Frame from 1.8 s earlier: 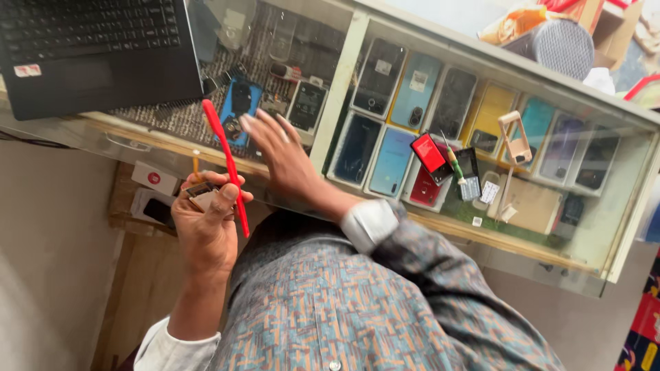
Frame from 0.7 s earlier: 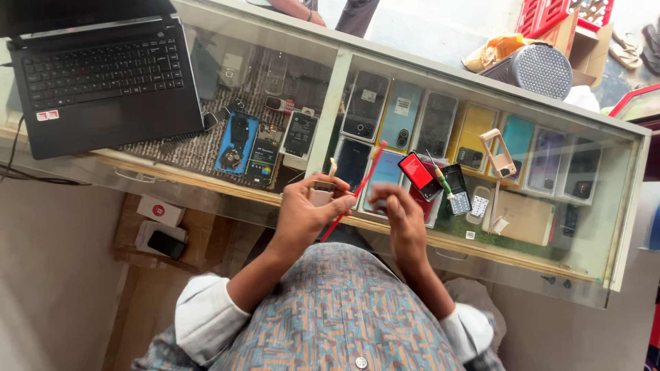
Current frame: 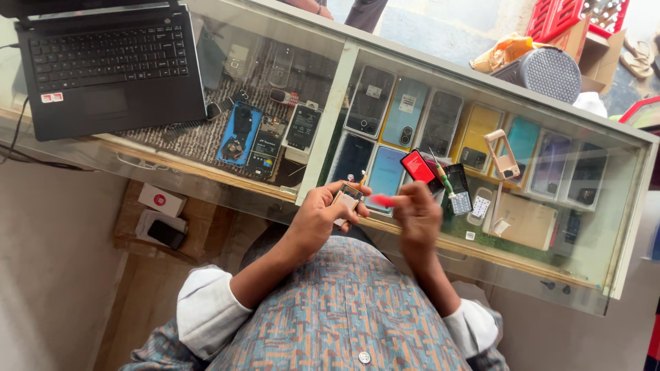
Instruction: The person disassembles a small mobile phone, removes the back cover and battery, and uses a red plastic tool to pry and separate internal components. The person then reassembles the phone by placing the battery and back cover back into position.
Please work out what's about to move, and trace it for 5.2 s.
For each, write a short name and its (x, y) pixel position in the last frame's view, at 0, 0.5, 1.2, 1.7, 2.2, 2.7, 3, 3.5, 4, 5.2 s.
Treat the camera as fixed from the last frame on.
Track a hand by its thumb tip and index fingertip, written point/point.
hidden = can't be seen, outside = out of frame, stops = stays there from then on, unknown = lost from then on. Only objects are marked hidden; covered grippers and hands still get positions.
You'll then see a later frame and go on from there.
red toothbrush: (397, 203) (358, 194) (362, 192) (362, 196) (358, 193) (362, 190) (441, 196) (376, 201) (362, 205) (352, 207)
phone circuit board with screen: (348, 203) (350, 205) (348, 205) (348, 214) (342, 210) (341, 209) (338, 205) (354, 222) (350, 226) (348, 227)
left hand: (350, 210)/(367, 193) (362, 209)/(374, 193) (357, 208)/(371, 188) (344, 192)/(371, 191) (316, 180)/(366, 187) (321, 175)/(364, 184) (319, 179)/(358, 179) (336, 195)/(371, 199) (333, 198)/(368, 195) (336, 204)/(368, 196)
right hand: (396, 192)/(397, 200) (370, 190)/(385, 198) (367, 186)/(392, 195) (366, 192)/(387, 196) (364, 188)/(381, 195) (374, 188)/(391, 197) (456, 202)/(448, 205) (382, 199)/(394, 205) (368, 202)/(387, 208) (364, 201)/(387, 206)

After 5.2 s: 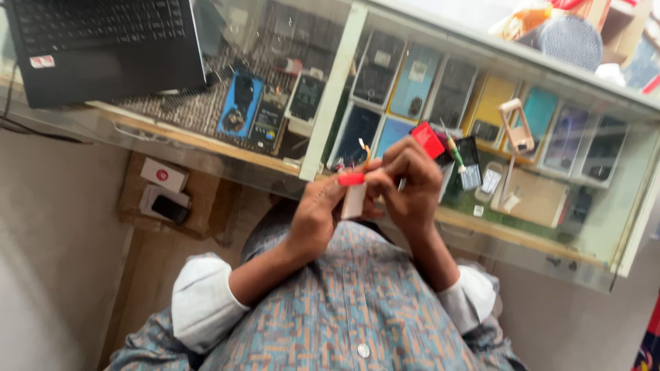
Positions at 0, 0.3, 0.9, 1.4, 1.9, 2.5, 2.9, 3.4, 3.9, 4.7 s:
red toothbrush: (358, 178) (358, 178) (368, 174) (360, 177) (399, 173) (350, 168) (371, 163) (418, 174) (410, 171) (353, 155)
phone circuit board with screen: (354, 199) (353, 198) (356, 198) (353, 199) (344, 190) (346, 192) (339, 182) (334, 175) (339, 176) (339, 179)
left hand: (341, 175)/(374, 168) (341, 174)/(373, 165) (342, 174)/(375, 164) (338, 174)/(372, 164) (321, 162)/(366, 158) (329, 165)/(361, 169) (320, 156)/(355, 155) (315, 151)/(353, 154) (321, 152)/(354, 149) (318, 156)/(350, 154)
right hand: (371, 172)/(395, 178) (371, 174)/(393, 176) (374, 170)/(397, 173) (368, 175)/(395, 176) (410, 171)/(419, 176) (361, 166)/(384, 172) (380, 157)/(400, 167) (423, 183)/(415, 175) (421, 169)/(413, 174) (356, 153)/(373, 158)

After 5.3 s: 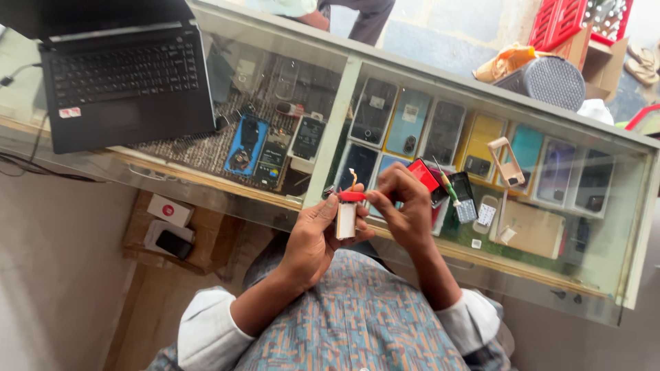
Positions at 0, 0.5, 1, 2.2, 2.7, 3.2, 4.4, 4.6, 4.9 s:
red toothbrush: (359, 196) (365, 193) (426, 195) (426, 195) (416, 218) (438, 235) (409, 244) (397, 246) (397, 235)
phone circuit board with screen: (346, 218) (346, 217) (335, 203) (340, 165) (352, 190) (362, 233) (382, 249) (381, 249) (380, 244)
left hand: (326, 195)/(358, 193) (327, 193)/(359, 193) (318, 184)/(352, 181) (324, 150)/(351, 148) (328, 167)/(366, 160) (329, 213)/(365, 195) (367, 252)/(380, 202) stops
right hand: (363, 191)/(379, 198) (366, 190)/(385, 197) (434, 192)/(438, 203) (433, 197)/(429, 192) (401, 218)/(406, 205) (408, 247)/(412, 236) (405, 241)/(419, 241) (407, 244)/(419, 247) (409, 242)/(416, 249)

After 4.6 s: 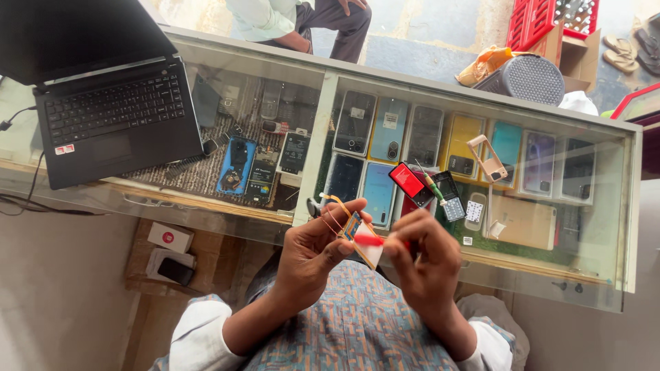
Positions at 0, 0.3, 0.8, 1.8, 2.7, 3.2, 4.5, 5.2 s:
red toothbrush: (379, 241) (378, 231) (373, 229) (458, 238) (398, 295) (458, 262) (420, 233) (435, 215)
phone circuit board with screen: (364, 244) (363, 240) (364, 240) (360, 234) (359, 243) (351, 245) (362, 245) (379, 251)
left hand: (350, 246)/(360, 202) (351, 247)/(356, 201) (352, 244)/(356, 199) (341, 233)/(357, 197) (340, 240)/(358, 202) (324, 233)/(356, 205) (344, 225)/(367, 234) (367, 236)/(392, 242)
right hand: (388, 238)/(400, 240) (389, 235)/(398, 243) (381, 234)/(391, 239) (474, 237)/(447, 215) (439, 340)/(385, 240) (472, 292)/(436, 227) (403, 228)/(397, 223) (421, 213)/(406, 214)

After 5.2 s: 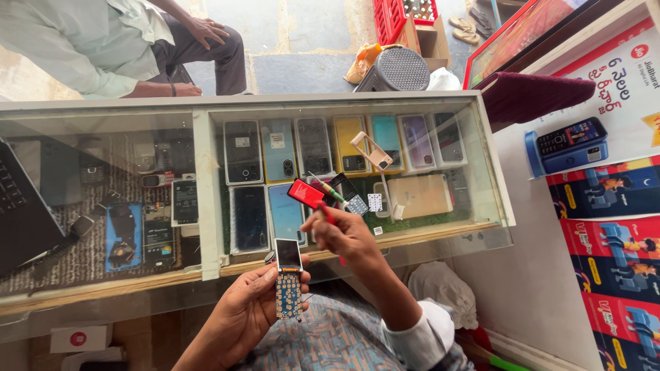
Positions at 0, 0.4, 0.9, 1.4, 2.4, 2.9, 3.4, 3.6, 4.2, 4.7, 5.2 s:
red toothbrush: (332, 222) (390, 232) (409, 318) outside outside outside outside outside outside outside outside
phone circuit board with screen: (289, 276) (317, 262) (331, 296) outside outside outside outside outside outside outside outside
left hand: (272, 267)/(301, 261) (298, 251)/(326, 243) (314, 286)/(341, 279) outside outside outside outside outside outside outside outside
right hand: (318, 225)/(307, 230) (379, 237)/(371, 235) (415, 311)/(392, 302) outside outside outside outside outside outside outside outside

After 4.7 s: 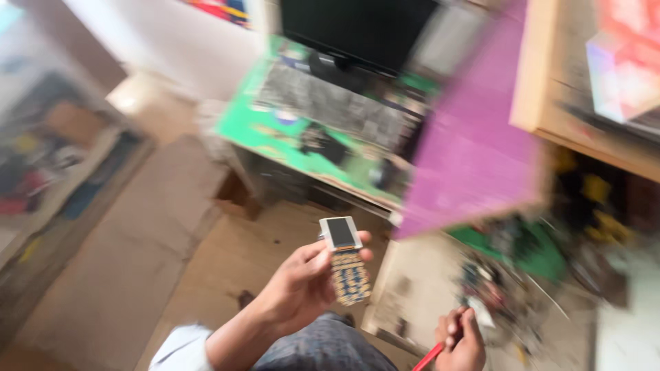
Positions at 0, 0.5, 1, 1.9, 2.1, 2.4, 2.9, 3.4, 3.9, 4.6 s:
red toothbrush: (437, 349) (214, 231) (19, 183) outside outside outside outside outside outside outside
phone circuit board with screen: (345, 260) (56, 221) outside outside outside outside outside outside outside outside
left hand: (323, 251)/(359, 238) (16, 223)/(73, 197) outside outside outside outside outside outside outside outside
right hand: (474, 311)/(461, 313) (217, 183)/(214, 194) (24, 152)/(10, 183) outside outside outside outside outside outside outside

